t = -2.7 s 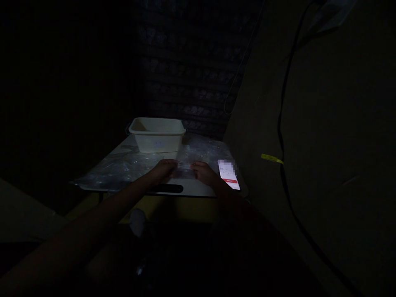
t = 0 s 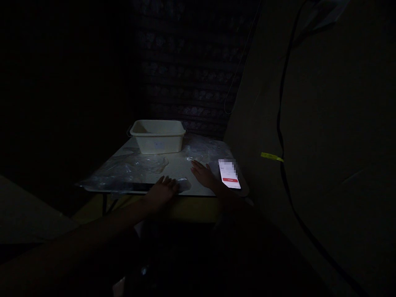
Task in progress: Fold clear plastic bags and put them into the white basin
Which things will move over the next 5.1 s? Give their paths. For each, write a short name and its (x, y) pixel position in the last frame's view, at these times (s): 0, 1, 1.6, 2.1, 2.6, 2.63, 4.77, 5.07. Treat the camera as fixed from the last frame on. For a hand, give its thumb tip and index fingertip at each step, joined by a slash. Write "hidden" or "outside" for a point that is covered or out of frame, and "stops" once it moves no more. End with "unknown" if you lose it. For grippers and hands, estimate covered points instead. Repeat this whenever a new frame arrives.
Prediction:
folded clear plastic bag: (183, 175) (181, 171) (177, 172) (171, 146) (170, 148) (170, 148) hidden hidden
left hand: (174, 196)/(179, 188) (159, 151)/(160, 142) (148, 151)/(153, 149) (149, 163)/(150, 161) (148, 163)/(149, 161) (147, 162)/(149, 160) (178, 160)/(179, 144) (178, 161)/(180, 147)
right hand: (192, 171)/(190, 163) (185, 174)/(187, 176) (184, 173)/(183, 175) (176, 143)/(176, 144) (177, 138)/(174, 135) (178, 136)/(175, 133) unknown

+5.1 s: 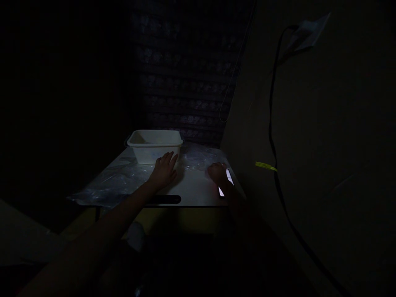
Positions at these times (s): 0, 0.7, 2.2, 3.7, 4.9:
clear plastic bag: (205, 169) (191, 173) (187, 171) (194, 186) (191, 188)
left hand: (175, 171)/(177, 157) (185, 169)/(187, 168) (177, 164)/(176, 166) (192, 194)/(192, 185) (187, 196)/(184, 190)
right hand: (205, 166)/(204, 164) (189, 168)/(189, 170) (198, 160)/(200, 166) (204, 182)/(207, 187) (206, 177)/(199, 177)

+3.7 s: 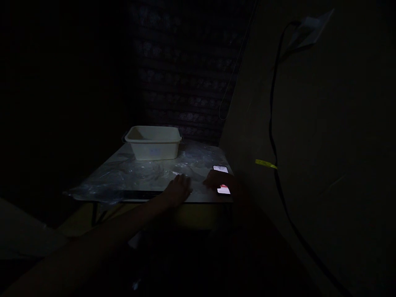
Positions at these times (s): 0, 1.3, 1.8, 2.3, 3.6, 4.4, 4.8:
clear plastic bag: (192, 182) (190, 185) (184, 187) (188, 188) (183, 195) (184, 193) (187, 189)
left hand: (191, 190)/(190, 182) (185, 193)/(182, 186) (179, 189)/(181, 188) (185, 191)/(184, 181) (184, 198)/(182, 186) (184, 197)/(182, 184) (186, 194)/(184, 183)
right hand: (202, 179)/(206, 184) (204, 174)/(198, 174) (196, 186)/(190, 183) (195, 182)/(192, 177) (192, 170)/(192, 171) (193, 167)/(193, 169) (195, 164)/(193, 162)

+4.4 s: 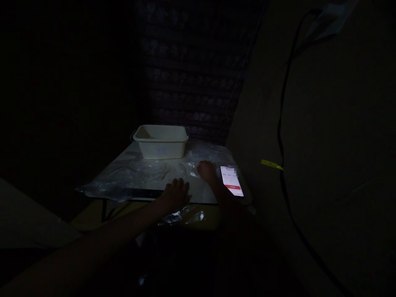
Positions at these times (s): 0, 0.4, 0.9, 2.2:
clear plastic bag: (191, 193) (193, 189) (190, 197) (192, 183)
right hand: (199, 167)/(199, 168) (201, 164)/(199, 162) (186, 168)/(185, 170) (195, 177)/(193, 169)

